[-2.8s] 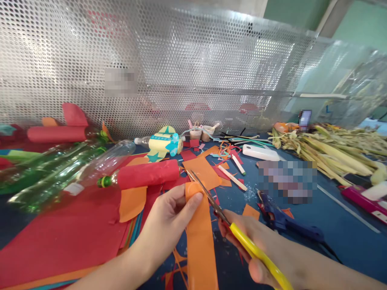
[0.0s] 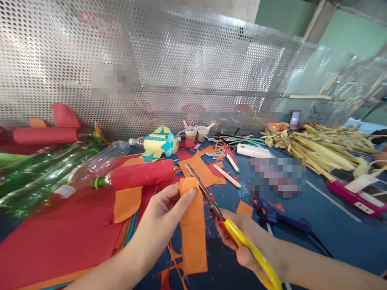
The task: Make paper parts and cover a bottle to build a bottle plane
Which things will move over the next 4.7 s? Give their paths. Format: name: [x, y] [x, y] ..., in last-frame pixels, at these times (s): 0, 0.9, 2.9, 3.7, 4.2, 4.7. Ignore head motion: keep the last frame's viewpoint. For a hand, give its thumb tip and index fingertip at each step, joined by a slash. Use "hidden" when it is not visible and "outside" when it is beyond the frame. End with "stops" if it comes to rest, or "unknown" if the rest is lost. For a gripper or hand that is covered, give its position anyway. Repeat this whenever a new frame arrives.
orange paper strip: [193, 226] [172, 210] [136, 212] [151, 222] [154, 219] [151, 210]
scissors with yellow and red handles: [227, 225] [232, 219] [230, 239] [232, 241] stops
left hand: [201, 190]/[203, 189] [194, 182]/[194, 188] [181, 193]/[180, 221] [199, 208]/[195, 241] [195, 205]/[193, 243] [195, 202]/[190, 226]
right hand: [243, 258]/[229, 241] [249, 247]/[229, 235] [207, 226]/[217, 249] unknown

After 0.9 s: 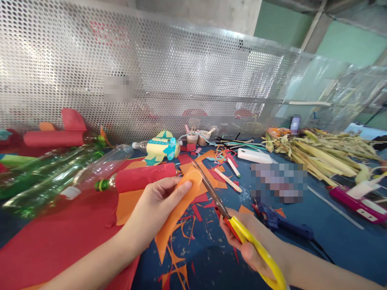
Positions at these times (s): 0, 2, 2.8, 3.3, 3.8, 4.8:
orange paper strip: [175, 212] [141, 212] [155, 223] [157, 220] [155, 211] [154, 198]
scissors with yellow and red handles: [233, 222] [231, 243] [233, 244] [234, 245] [235, 242] [234, 239]
left hand: [196, 185]/[196, 191] [184, 195]/[182, 223] [201, 210]/[197, 242] [197, 207]/[195, 244] [197, 204]/[192, 228] [196, 201]/[191, 215]
right hand: [249, 249]/[230, 238] [209, 230]/[218, 253] unknown

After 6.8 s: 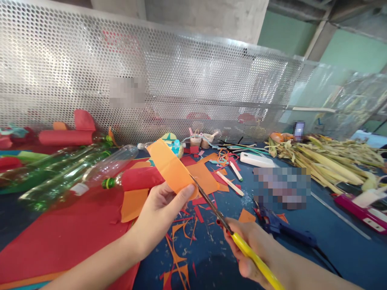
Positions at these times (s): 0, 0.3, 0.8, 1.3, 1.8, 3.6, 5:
orange paper strip: [172, 168] [169, 168] [168, 169] [172, 173] [206, 198] [212, 215] [214, 219]
scissors with yellow and red handles: [233, 234] [233, 234] [231, 234] [230, 235] [244, 194] hidden [235, 226]
left hand: [197, 186]/[200, 194] [196, 186]/[190, 207] [200, 187]/[195, 207] [206, 194]/[210, 204] [222, 231]/[212, 248] [208, 195]/[205, 200] [212, 200]/[211, 204]
right hand: [242, 269]/[237, 252] [242, 267]/[238, 251] [237, 278]/[230, 249] [240, 270]/[230, 252] [219, 223]/[234, 214] unknown

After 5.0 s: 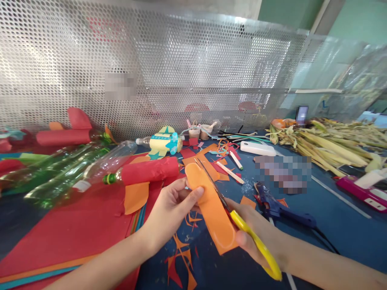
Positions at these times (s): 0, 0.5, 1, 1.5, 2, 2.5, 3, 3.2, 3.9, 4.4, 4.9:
orange paper strip: [211, 208] [211, 209] [204, 193] [198, 185] [204, 190] [203, 229] [202, 215] [199, 218] [198, 215] [205, 218] [207, 215]
scissors with yellow and red handles: [232, 213] [232, 214] [234, 192] [252, 177] [261, 169] [249, 188] [233, 215] [234, 222] [234, 221] [233, 219] [232, 218]
left hand: [209, 190]/[208, 194] [209, 189]/[206, 195] [200, 180]/[199, 182] [197, 182]/[191, 178] [180, 164]/[194, 185] [216, 202]/[216, 201] [204, 185]/[206, 192] [204, 187]/[203, 194] [205, 188]/[204, 194] [207, 188]/[209, 189] [206, 188]/[204, 196]
right hand: [238, 240]/[203, 208] [237, 240]/[205, 212] [233, 196]/[225, 210] [225, 194]/[241, 193] [232, 184]/[244, 182] unknown

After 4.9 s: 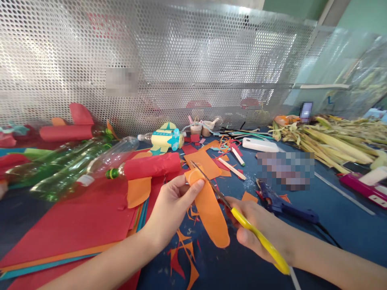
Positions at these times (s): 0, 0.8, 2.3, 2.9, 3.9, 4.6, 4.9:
orange paper strip: [209, 209] [215, 210] [186, 195] [176, 189] [182, 168] [165, 193] [168, 195]
scissors with yellow and red handles: [234, 212] [232, 210] [233, 208] [235, 208] hidden [234, 226] [235, 224]
left hand: [208, 182]/[206, 190] [207, 181]/[206, 190] [197, 171]/[199, 179] [197, 168]/[196, 176] [195, 186]/[202, 195] [196, 184]/[204, 200] [201, 187]/[204, 211]

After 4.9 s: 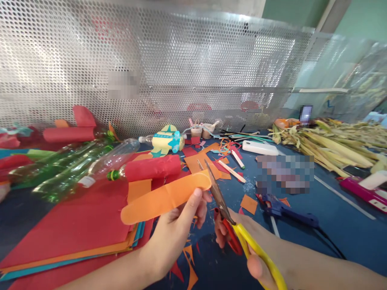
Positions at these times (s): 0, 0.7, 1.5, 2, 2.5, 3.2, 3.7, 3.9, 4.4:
orange paper strip: [168, 197] [170, 197] [169, 178] [167, 185] stops
left hand: [201, 189]/[204, 213] [201, 191]/[208, 206] [194, 181]/[190, 199] [198, 186]/[194, 208] [200, 185]/[195, 210] [200, 185]/[196, 206] stops
right hand: [260, 277]/[219, 242] [249, 250]/[229, 241] [245, 249]/[235, 237] unknown

